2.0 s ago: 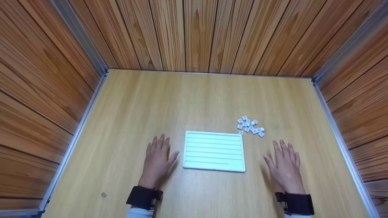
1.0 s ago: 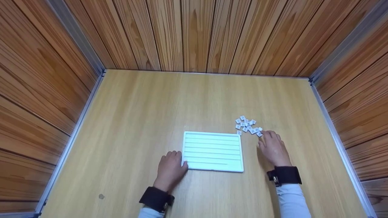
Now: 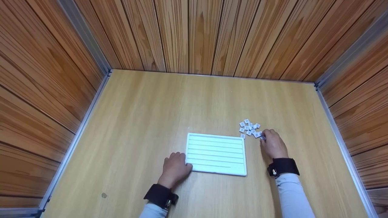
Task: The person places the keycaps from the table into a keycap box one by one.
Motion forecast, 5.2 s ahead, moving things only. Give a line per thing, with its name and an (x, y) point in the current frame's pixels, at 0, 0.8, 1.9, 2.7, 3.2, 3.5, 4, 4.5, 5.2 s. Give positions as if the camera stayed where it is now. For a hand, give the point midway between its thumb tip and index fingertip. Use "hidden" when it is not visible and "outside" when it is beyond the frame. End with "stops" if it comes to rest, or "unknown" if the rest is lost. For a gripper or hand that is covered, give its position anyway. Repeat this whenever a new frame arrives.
white keycap: (263, 137) (252, 131) (209, 137) (191, 137) stops
right hand: (265, 138) (254, 131) (209, 138) (195, 140) (193, 138) (192, 138) (192, 137) (208, 133) (241, 130)

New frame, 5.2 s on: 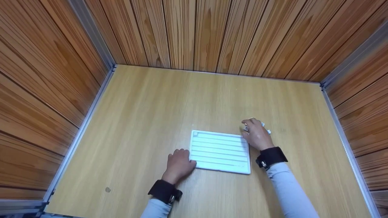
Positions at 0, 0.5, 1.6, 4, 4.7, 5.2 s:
white keycap: (269, 131) (269, 131) (270, 131) (226, 127) (208, 131) (200, 133)
right hand: (245, 128) (267, 131) (272, 132) (224, 128) (209, 132) (204, 134)

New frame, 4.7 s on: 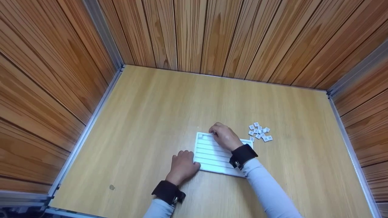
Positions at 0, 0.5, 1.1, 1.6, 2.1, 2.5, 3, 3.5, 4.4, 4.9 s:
white keycap: (213, 134) (205, 136) stops
right hand: (214, 135) (209, 136) (207, 137) (206, 137) (209, 136) (223, 132) (248, 132) (270, 135) (271, 140) (269, 137)

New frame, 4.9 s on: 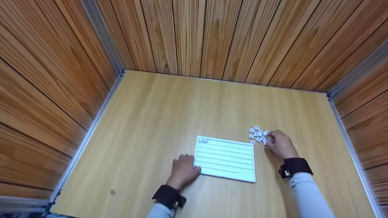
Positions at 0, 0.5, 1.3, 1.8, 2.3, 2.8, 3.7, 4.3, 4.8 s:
white keycap: (270, 139) (261, 135) (254, 135) (249, 136) (241, 136) (230, 137) (213, 140) (210, 141) (209, 140)
right hand: (270, 140) (261, 136) (255, 135) (250, 137) (242, 138) (231, 138) (215, 141) (211, 141) (212, 142)

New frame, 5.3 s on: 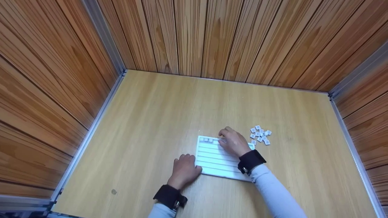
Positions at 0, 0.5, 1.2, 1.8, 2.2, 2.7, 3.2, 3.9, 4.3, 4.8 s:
white keycap: (267, 142) (267, 142) (267, 142) (268, 142) (269, 143) (270, 142) (270, 141) (264, 139) (259, 138) (248, 139)
right hand: (222, 139) (238, 136) (265, 139) (269, 142) (270, 143) (270, 142) (270, 141) (266, 140) (260, 139) (249, 139)

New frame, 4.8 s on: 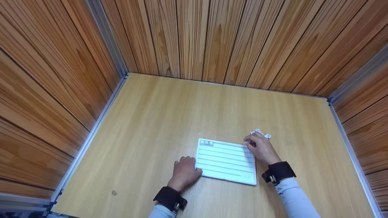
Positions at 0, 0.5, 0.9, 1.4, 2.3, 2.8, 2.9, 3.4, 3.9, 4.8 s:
white keycap: (248, 142) (236, 141) (229, 143) (220, 144) (215, 143) stops
right hand: (248, 142) (237, 143) (230, 144) (222, 145) (217, 145) (226, 144) (228, 143) (244, 140) (262, 140) (270, 137)

